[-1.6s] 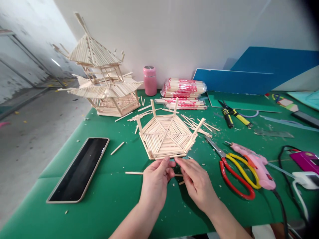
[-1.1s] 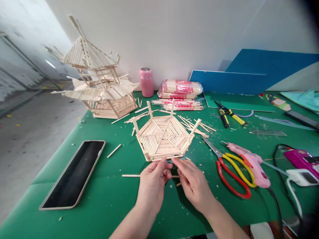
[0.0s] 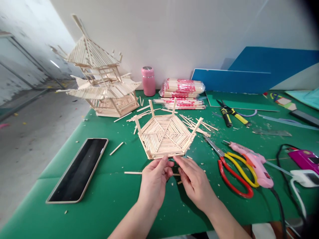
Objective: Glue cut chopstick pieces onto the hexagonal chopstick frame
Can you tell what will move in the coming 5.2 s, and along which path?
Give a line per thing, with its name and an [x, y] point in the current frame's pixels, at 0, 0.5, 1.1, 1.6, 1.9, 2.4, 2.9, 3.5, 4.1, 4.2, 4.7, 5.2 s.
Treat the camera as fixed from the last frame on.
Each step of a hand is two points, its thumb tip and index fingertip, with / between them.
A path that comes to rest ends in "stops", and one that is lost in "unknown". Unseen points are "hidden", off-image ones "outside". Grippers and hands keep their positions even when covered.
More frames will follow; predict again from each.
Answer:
cut chopstick piece: [168, 156] [169, 155] [168, 156] [168, 155] [168, 156] [168, 156] [169, 156] [166, 167] [172, 179] stops
cut chopstick piece: [180, 183] [180, 183] [180, 183] [180, 183] [180, 183] [180, 183] [190, 182] [192, 178] [169, 177] [170, 175] [164, 174] [165, 161]
right hand: [182, 173]/[173, 157] [183, 173]/[173, 157] [183, 173]/[172, 157] [182, 173]/[172, 158] [187, 172]/[178, 161] [224, 163]/[223, 155] [201, 177]/[193, 177] [204, 176]/[201, 180] [183, 181]/[178, 181] [183, 180]/[179, 181] [179, 177]/[171, 175] [198, 163]/[199, 169]

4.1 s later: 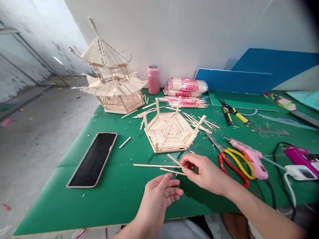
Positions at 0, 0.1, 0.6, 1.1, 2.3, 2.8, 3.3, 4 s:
cut chopstick piece: [177, 163] [178, 162] [173, 161] [173, 152] [174, 147] stops
left hand: [173, 174]/[174, 178] [174, 174]/[174, 178] [169, 166]/[169, 165] [170, 153]/[171, 155] [171, 149]/[171, 153] stops
right hand: [187, 170]/[183, 170] [187, 169]/[183, 170] [184, 166]/[177, 164] [201, 155]/[202, 160] [198, 147]/[201, 152] [194, 147]/[194, 145] [187, 152]/[193, 142] [187, 150]/[193, 140]

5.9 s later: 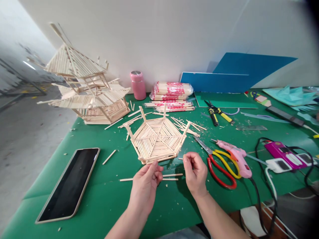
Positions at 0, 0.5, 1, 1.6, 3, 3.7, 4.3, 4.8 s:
cut chopstick piece: [161, 159] [161, 159] [161, 159] [161, 160] [161, 167] [118, 171] [132, 168] [139, 165]
pink hot glue gun: [235, 155] [235, 155] [235, 155] [235, 155] [235, 155] [235, 155] [233, 151] [245, 144]
left hand: [159, 162]/[159, 165] [159, 162]/[159, 165] [159, 162]/[159, 165] [159, 161]/[159, 165] [158, 169]/[158, 170] [121, 167]/[126, 162] [140, 168]/[141, 163] [144, 166]/[147, 166]
right hand: [185, 159]/[184, 161] [185, 160]/[190, 169] [184, 160]/[189, 167] [182, 161]/[183, 161] [183, 162]/[187, 168] [210, 173]/[206, 171] [239, 162]/[243, 155] [241, 153]/[243, 153]

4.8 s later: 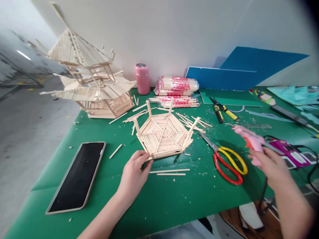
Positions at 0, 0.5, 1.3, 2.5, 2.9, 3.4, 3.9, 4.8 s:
pink hot glue gun: [252, 141] [231, 151] [189, 172] stops

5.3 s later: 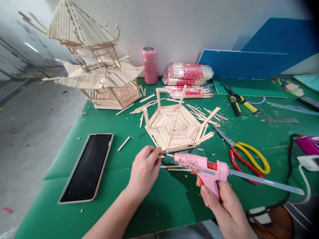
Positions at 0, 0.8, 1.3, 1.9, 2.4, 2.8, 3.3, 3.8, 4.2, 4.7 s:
cut chopstick piece: [158, 157] [157, 156] [158, 156] [158, 156] [158, 156] [158, 156] [144, 169] [188, 182] [169, 173] [166, 176]
pink hot glue gun: [205, 169] [239, 170] [241, 168] [238, 168] [238, 167] [240, 167] [241, 167] [263, 170] [248, 180] [244, 185]
left hand: [158, 156]/[162, 152] [158, 156]/[162, 153] [158, 156]/[162, 152] [159, 156]/[161, 152] [159, 156]/[161, 152] [159, 155]/[162, 152] [149, 168]/[155, 156] [184, 174]/[190, 177] [167, 171]/[169, 168] [162, 175]/[165, 172]
right hand: [205, 189]/[200, 176] [234, 187]/[227, 179] [237, 184]/[231, 177] [234, 184]/[229, 174] [233, 184]/[229, 175] [235, 183]/[231, 174] [235, 181]/[231, 174] [259, 184]/[248, 179] [248, 199]/[234, 193] [246, 207]/[234, 202]

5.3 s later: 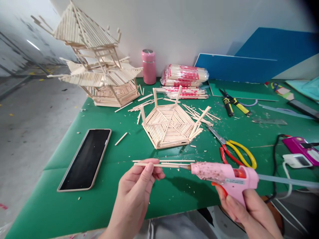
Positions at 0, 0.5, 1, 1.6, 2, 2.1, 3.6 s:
right hand: [228, 199]/[222, 194] [226, 197]/[219, 188] [227, 198]/[221, 189] [226, 201]/[219, 191] [229, 194]/[221, 192] [228, 194]/[220, 194] [226, 198]/[220, 190]

